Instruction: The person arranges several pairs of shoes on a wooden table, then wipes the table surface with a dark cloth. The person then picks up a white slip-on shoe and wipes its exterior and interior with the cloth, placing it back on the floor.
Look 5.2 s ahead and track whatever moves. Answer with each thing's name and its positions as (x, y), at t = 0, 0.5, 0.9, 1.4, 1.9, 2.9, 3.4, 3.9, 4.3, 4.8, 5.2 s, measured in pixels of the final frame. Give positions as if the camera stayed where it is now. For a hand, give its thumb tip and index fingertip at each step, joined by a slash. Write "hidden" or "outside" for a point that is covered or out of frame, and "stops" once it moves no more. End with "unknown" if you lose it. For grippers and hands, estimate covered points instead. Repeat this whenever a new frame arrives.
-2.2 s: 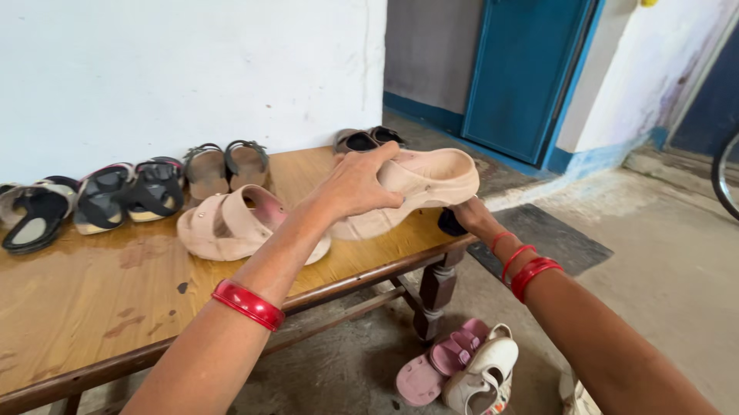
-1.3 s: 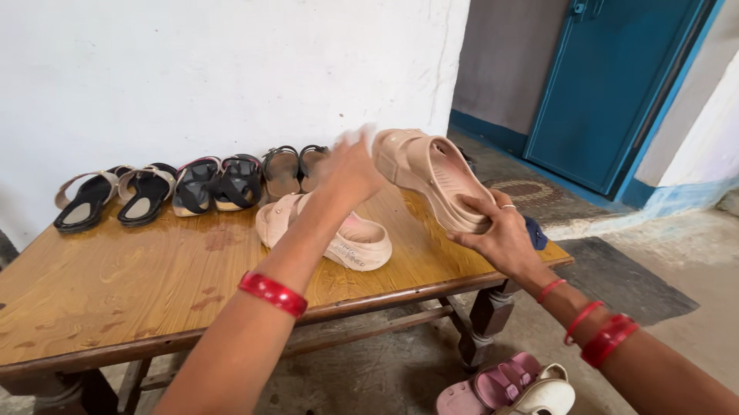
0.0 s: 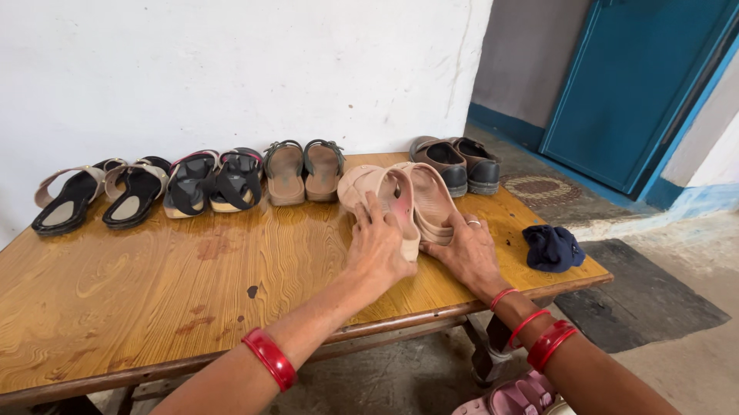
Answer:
black slide with beige strap: (69, 199) (69, 199) (69, 199) (69, 199) (69, 199) (70, 189) (62, 183) (72, 199) stops
left hand: (411, 271)/(379, 212) (407, 263)/(376, 211) (400, 267)/(376, 204) (300, 234)/(268, 204) (96, 239)/(37, 229) (76, 220)/(63, 206) (95, 202)/(72, 190) (201, 223)/(187, 189) (196, 210)/(188, 195) (180, 211)/(182, 193) (196, 213)/(190, 190)
right hand: (422, 247)/(445, 221) (423, 245)/(446, 215) (427, 240)/(441, 212) (384, 234)/(392, 206) (164, 270)/(171, 239) (111, 218)/(104, 206) (127, 219)/(122, 203) (214, 213)/(233, 184) (214, 207)/(234, 184) (210, 207)/(225, 187) (240, 206)/(256, 188)

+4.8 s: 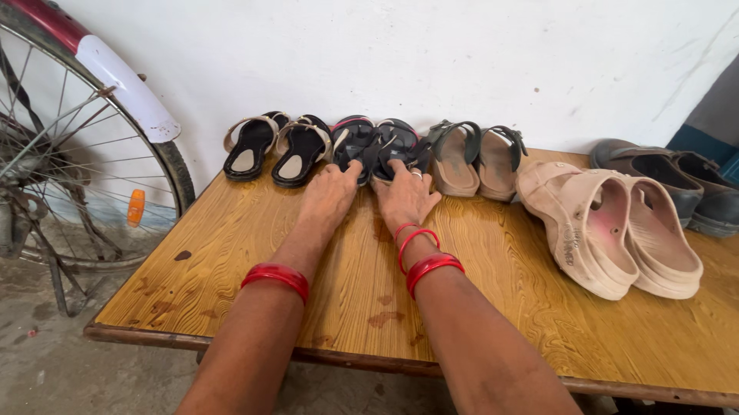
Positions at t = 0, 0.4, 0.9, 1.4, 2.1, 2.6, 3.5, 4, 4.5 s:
beige platform sandal: (658, 236) (658, 236) (658, 236) (658, 236) (658, 236) (658, 236) (655, 232) (645, 218) (635, 202)
beige platform sandal with pink stain: (585, 228) (585, 228) (585, 228) (585, 228) (585, 228) (585, 228) (571, 224) (564, 209) (557, 194)
left hand: (342, 181)/(348, 163) (368, 191)/(370, 165) (461, 195)/(471, 175) (452, 196)/(463, 183) (459, 207)/(457, 186) (498, 211)/(493, 194) (612, 297)/(552, 201) (605, 275)/(550, 182) (589, 255)/(536, 176)
right hand: (376, 184)/(392, 164) (409, 191)/(430, 174) (467, 203)/(485, 179) (480, 198)/(475, 175) (483, 194)/(476, 183) (507, 221)/(496, 201) (667, 286)/(676, 273) (652, 263)/(669, 255) (640, 245)/(657, 234)

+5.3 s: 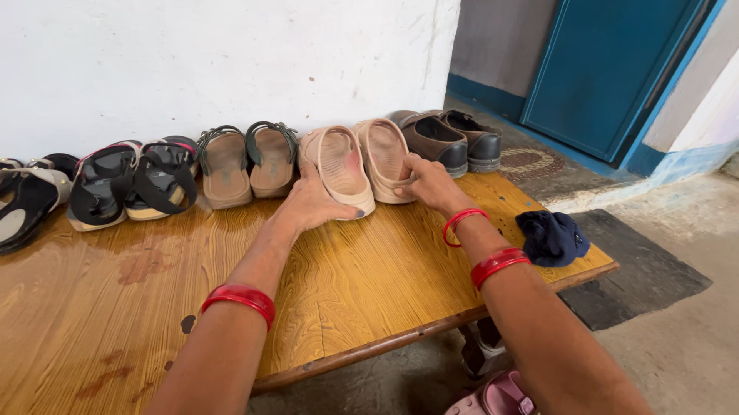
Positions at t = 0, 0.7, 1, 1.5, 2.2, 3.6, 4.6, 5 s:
beige platform sandal: (383, 158) (379, 144) (383, 143) (382, 152) stops
beige platform sandal with pink stain: (338, 167) (338, 152) (340, 152) (339, 153) (335, 156) (330, 160) stops
dark navy cloth: (552, 237) (552, 237) (552, 237) (552, 237) (552, 237) (558, 241) (275, 299) (470, 207)
left hand: (356, 215)/(302, 161) (359, 192)/(304, 141) (362, 194)/(305, 140) (366, 199)/(302, 142) (352, 194)/(313, 165) (567, 266)/(541, 251) (283, 211)/(295, 228) (290, 242)/(283, 243)
right hand: (396, 192)/(404, 180) (391, 173)/(399, 161) (406, 165)/(408, 149) (467, 129)/(500, 124) (463, 241)/(470, 214) (562, 249)/(553, 231) (274, 342)/(273, 312) (462, 211)/(464, 202)

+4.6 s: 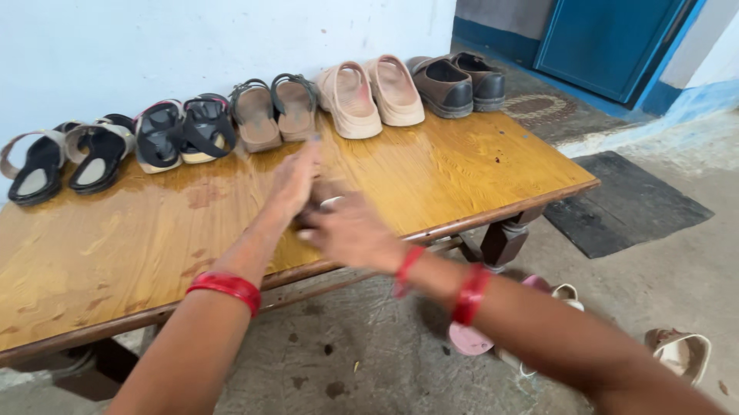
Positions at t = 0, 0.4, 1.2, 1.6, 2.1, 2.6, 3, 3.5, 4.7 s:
dark navy cloth: (309, 210) (470, 136) (538, 144) (324, 209) (421, 164) (438, 141) (114, 247) (450, 158) (75, 217)
left hand: (310, 139)/(319, 158) (318, 165)/(310, 171) (328, 154)/(320, 166) (317, 155)/(307, 157) (321, 158)/(318, 168) (201, 172)/(214, 181) (171, 137)/(195, 141) (93, 236)/(89, 230) outside
right hand: (313, 238)/(309, 219) (464, 140)/(466, 133) (519, 148)/(528, 144) (345, 231)/(331, 215) (421, 175)/(414, 158) (429, 148)/(434, 142) (144, 263)/(137, 250) (445, 168)/(458, 152) (89, 231)/(102, 201)

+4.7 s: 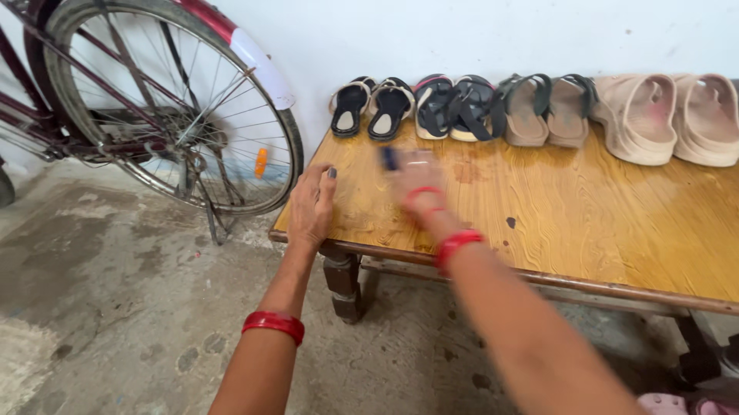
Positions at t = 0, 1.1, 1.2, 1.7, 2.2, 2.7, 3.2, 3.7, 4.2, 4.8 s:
dark navy cloth: (390, 159) (328, 184) (320, 192) (414, 159) (328, 203) (662, 218) (641, 252) outside outside outside
left hand: (329, 173)/(327, 166) (307, 170)/(315, 165) (300, 166)/(310, 163) (311, 172)/(312, 167) (311, 175)/(314, 161) (556, 217)/(527, 199) (690, 208)/(653, 197) (694, 227)/(655, 224) (701, 232)/(667, 225) (706, 218)/(668, 220)
right hand: (389, 172)/(401, 152) (321, 212)/(317, 190) (316, 226)/(307, 193) (419, 173)/(414, 152) (333, 236)/(318, 207) (681, 238)/(680, 211) (633, 266)/(640, 239) outside outside outside

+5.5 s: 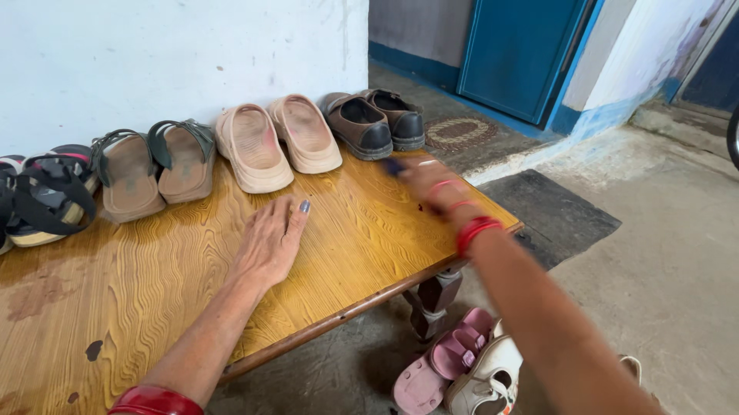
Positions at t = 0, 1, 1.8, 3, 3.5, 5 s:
dark navy cloth: (394, 167) (446, 174) (400, 197) (407, 247) (310, 294) (181, 256)
left hand: (302, 205)/(295, 205) (303, 205)/(298, 214) (299, 222)/(286, 229) (323, 239)/(315, 246) (319, 240)/(312, 245) (133, 189)/(185, 217)
right hand: (408, 173)/(406, 171) (446, 183)/(459, 173) (402, 209)/(414, 214) (415, 250)/(416, 245) (309, 307)/(317, 304) (170, 295)/(176, 291)

